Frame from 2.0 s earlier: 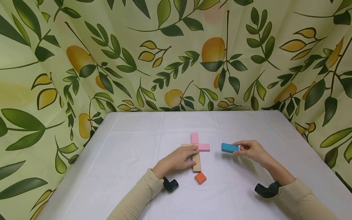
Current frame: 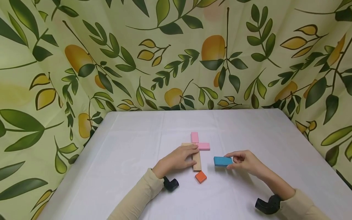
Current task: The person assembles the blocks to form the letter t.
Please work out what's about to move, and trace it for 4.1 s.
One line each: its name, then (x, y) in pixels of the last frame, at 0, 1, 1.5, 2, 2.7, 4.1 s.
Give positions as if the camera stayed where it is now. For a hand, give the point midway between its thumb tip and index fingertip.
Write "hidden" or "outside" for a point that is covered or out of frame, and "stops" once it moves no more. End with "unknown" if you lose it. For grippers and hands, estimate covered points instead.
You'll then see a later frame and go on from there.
blue rectangular block: (223, 161) (221, 167) (220, 171) (218, 174) (217, 177) (216, 181)
right hand: (227, 164) (226, 171) (225, 174) (223, 177) (221, 180) (220, 184)

